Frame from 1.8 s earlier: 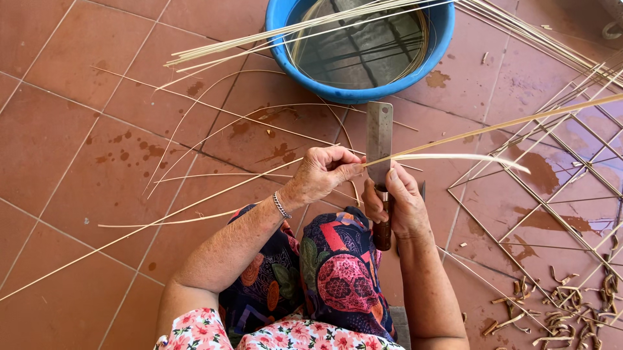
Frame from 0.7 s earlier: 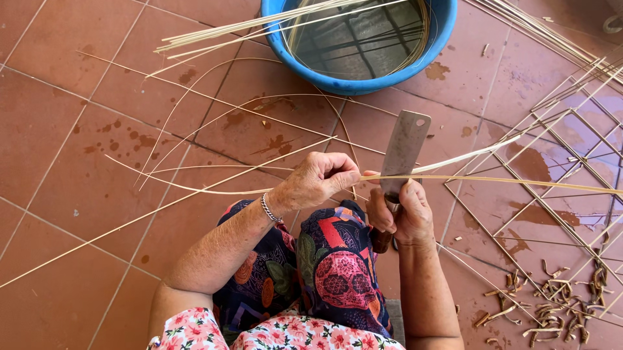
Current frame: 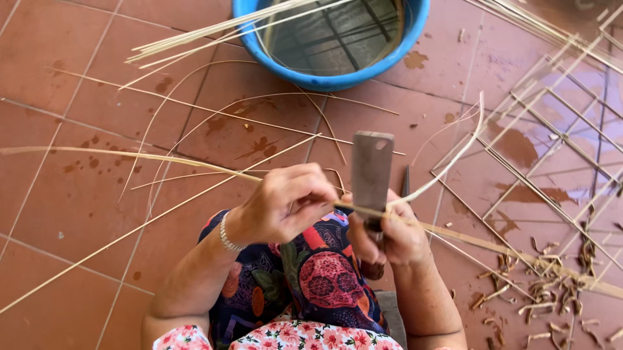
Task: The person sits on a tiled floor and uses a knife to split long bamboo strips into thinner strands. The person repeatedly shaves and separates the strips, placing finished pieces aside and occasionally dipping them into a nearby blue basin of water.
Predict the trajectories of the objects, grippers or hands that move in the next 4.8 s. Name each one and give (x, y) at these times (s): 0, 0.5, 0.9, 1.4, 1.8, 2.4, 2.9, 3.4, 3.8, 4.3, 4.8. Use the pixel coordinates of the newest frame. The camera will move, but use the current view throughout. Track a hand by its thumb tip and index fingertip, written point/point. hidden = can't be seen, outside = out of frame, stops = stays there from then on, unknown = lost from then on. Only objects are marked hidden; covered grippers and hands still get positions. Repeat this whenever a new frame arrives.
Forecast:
cleaver knife with wooden handle: (371, 199) (387, 240) (404, 280) (408, 208) (389, 174) (389, 154) (402, 139) (359, 163) (336, 145) (351, 141) (356, 141)
long pale bamboo strip: (341, 204) (261, 244) (318, 241) (340, 237) (341, 216) (319, 178) (308, 152) (313, 138) (305, 139) (296, 140) (286, 141)
left hand: (331, 207)/(330, 203) (267, 330)/(278, 304) (321, 239)/(317, 224) (330, 236)/(328, 231) (324, 208)/(319, 212) (314, 167)/(299, 187) (301, 143)/(298, 161) (306, 141)/(309, 139) (297, 123)/(299, 139) (295, 129)/(291, 144) (280, 133)/(279, 145)

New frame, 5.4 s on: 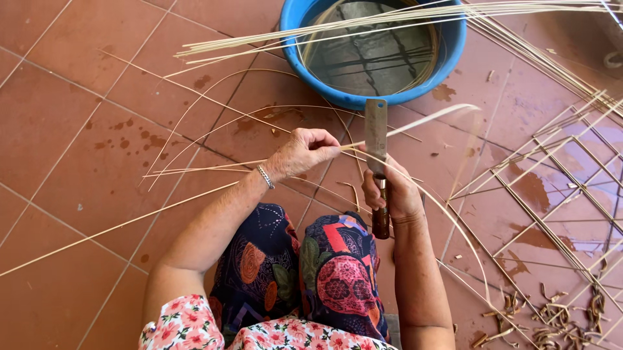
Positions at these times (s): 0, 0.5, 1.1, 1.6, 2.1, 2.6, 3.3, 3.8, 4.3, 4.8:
cleaver knife with wooden handle: (377, 165) (389, 205) (342, 316) (436, 237) (407, 193) (395, 174) (382, 184) (382, 174) (376, 166) (377, 160)
long pale bamboo strip: (346, 148) (363, 205) (309, 310) (367, 264) (362, 226) (345, 198) (349, 171) (351, 170) (354, 166) (354, 161)
left hand: (337, 152)/(338, 151) (361, 201)/(362, 206) (344, 270)/(348, 264) (373, 251)/(371, 241) (356, 218)/(357, 216) (345, 178)/(331, 198) (346, 167)/(345, 174) (331, 158)/(335, 155) (345, 169)/(347, 164) (341, 165)/(343, 147)
right hand: (389, 160)/(363, 147) (408, 217)/(372, 209) (418, 319)/(364, 301) (449, 252)/(406, 234) (425, 193)/(392, 181) (410, 167)/(387, 160) (400, 185)/(372, 170) (399, 173)/(367, 166) (388, 155)/(363, 152) (388, 151)/(367, 147)

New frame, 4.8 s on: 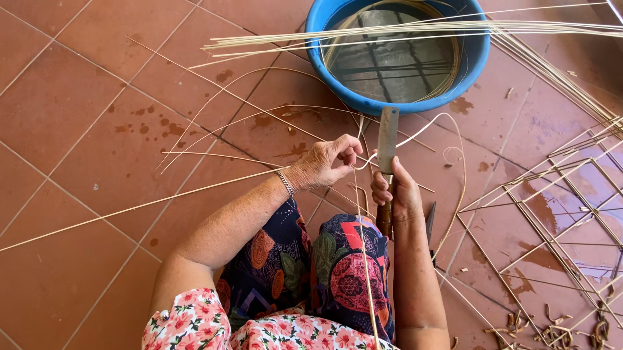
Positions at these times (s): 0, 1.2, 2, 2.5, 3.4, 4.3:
cleaver knife with wooden handle: (386, 165) (384, 164) (362, 184) (395, 239) (430, 222) (414, 206)
long pale bamboo strip: (362, 165) (350, 153) (327, 109) (325, 132) (371, 157) (349, 91)
flat split bamboo strand: hidden hidden (449, 237) (470, 243) stops
left hand: (352, 168)/(355, 150) (348, 153)/(350, 150) (280, 139)/(280, 145) (244, 172)/(241, 170) (386, 155)/(388, 154) (405, 108)/(400, 111)
right hand: (399, 157)/(378, 152) (396, 157)/(379, 154) (368, 183)/(357, 177) (398, 231)/(389, 239) (430, 225)/(428, 227) (398, 224)/(412, 218)

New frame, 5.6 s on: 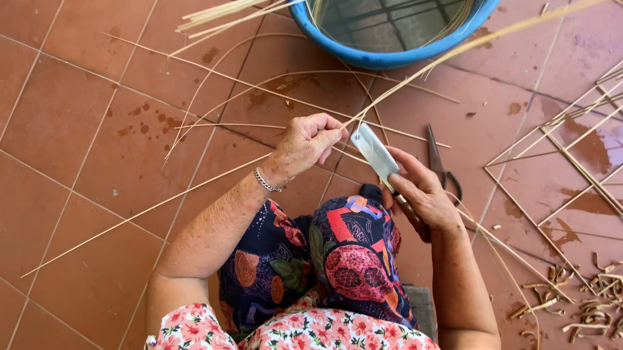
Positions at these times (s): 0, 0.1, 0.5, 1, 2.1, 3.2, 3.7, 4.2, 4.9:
cleaver knife with wooden handle: (387, 175) (380, 173) (398, 143) (417, 132) (478, 135) (438, 140) (487, 141) (535, 146) (524, 181)
long pale bamboo strip: (355, 119) (360, 121) (364, 132) (362, 139) (356, 135) (369, 140) (369, 142) (361, 148) (332, 132)
left hand: (340, 132)/(344, 137) (342, 135)/(345, 140) (347, 144)/(349, 144) (336, 152)/(341, 154) (306, 146)/(309, 148) (352, 148)/(352, 145) (340, 153)/(341, 149) (333, 156)/(335, 153) (319, 137)/(319, 140)
right hand: (392, 174)/(386, 147) (386, 172)/(379, 145) (390, 149)/(392, 118) (399, 139)/(405, 106) (444, 131)/(448, 121) (411, 137)/(412, 127) (442, 137)/(445, 129) (476, 140)/(479, 131) (536, 130)/(528, 124)

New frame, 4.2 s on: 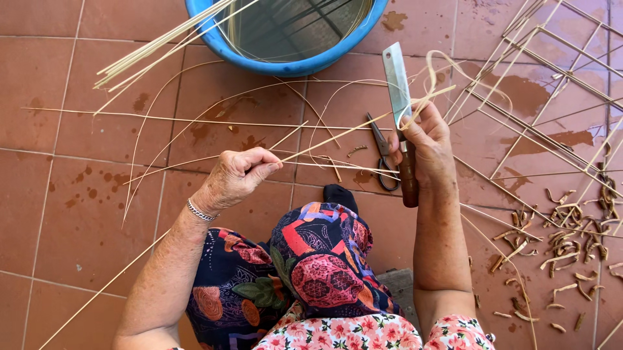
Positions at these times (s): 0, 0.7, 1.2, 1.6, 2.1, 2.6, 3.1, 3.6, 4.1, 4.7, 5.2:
cleaver knife with wooden handle: (402, 122) (442, 145) (397, 134) (390, 191) (419, 202) stops
long pale bamboo strip: (302, 153) (275, 144) (261, 142) (266, 144) (259, 149) (261, 148) (301, 143) (310, 145) (256, 150) (283, 140) (289, 155)
long thin bamboo strand: (350, 164) (350, 164) (350, 164) (350, 164) (350, 164) (393, 165) (331, 173) (297, 192) (270, 190) stops
flat split bamboo strand: (385, 171) (385, 171) (385, 171) (385, 171) (385, 171) (406, 176) (372, 166) (341, 170) (335, 151) (313, 165) (300, 154)
left hand: (278, 168)/(279, 164) (261, 153)/(263, 156) (255, 145)/(255, 144) (256, 150)/(256, 147) (252, 155)/(254, 151) (254, 154)/(256, 150) (295, 148)/(296, 148) (303, 152)/(306, 153) (249, 157)/(253, 155) (273, 147)/(278, 145) (281, 161)/(286, 156)
right hand: (401, 117)/(403, 107) (461, 89)/(454, 85) (416, 143)/(405, 122) (389, 216)/(393, 207) (406, 204)/(405, 210) (434, 185)/(431, 189) (392, 169)/(395, 163) (344, 167)/(349, 162) (393, 140)/(385, 136) (356, 141)/(351, 140) (339, 140)/(335, 140)

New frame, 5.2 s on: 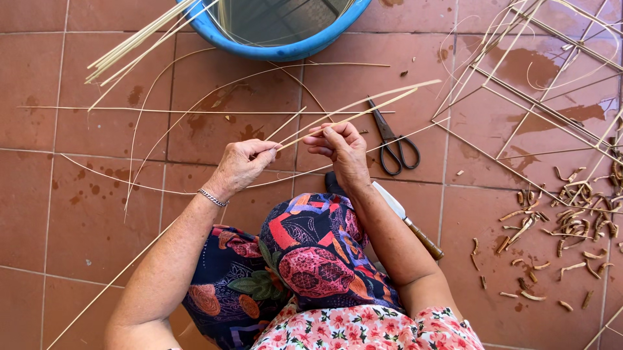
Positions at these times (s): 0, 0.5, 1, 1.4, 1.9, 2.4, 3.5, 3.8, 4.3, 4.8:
long pale bamboo strip: (280, 146) (205, 120) (195, 120) (218, 119) (248, 144) (216, 135) (208, 130) (224, 140) (238, 145) (249, 147)
straight bamboo strip: (204, 112) (204, 112) (216, 110) (205, 124) (237, 155) (220, 146) (215, 139) (230, 144) (243, 145) (253, 148)
pair of thin curved bamboo strands: (224, 86) (224, 86) (224, 86) (224, 86) (224, 86) (224, 86) (222, 108) (224, 160) (246, 150) (258, 151)
flat split bamboo strand: (287, 145) (205, 120) (193, 117) (215, 117) (246, 144) (213, 130) (203, 128) (219, 143) (234, 150) (246, 152)
left hand: (272, 152)/(277, 147) (202, 125)/(206, 123) (193, 126)/(193, 120) (214, 122)/(218, 123) (241, 145)/(245, 145) (212, 139)/(217, 139) (204, 135)/(208, 137) (219, 138)/(221, 141) (235, 146)/(236, 148) (245, 148)/(247, 149)
right hand: (330, 128)/(326, 129) (348, 121)/(345, 121) (340, 118)/(340, 114) (319, 115)/(318, 116) (285, 125)/(281, 121) (324, 112)/(343, 68) (324, 99)/(320, 98) (281, 106)/(275, 105) (303, 106)/(296, 105) (282, 123)/(278, 125)

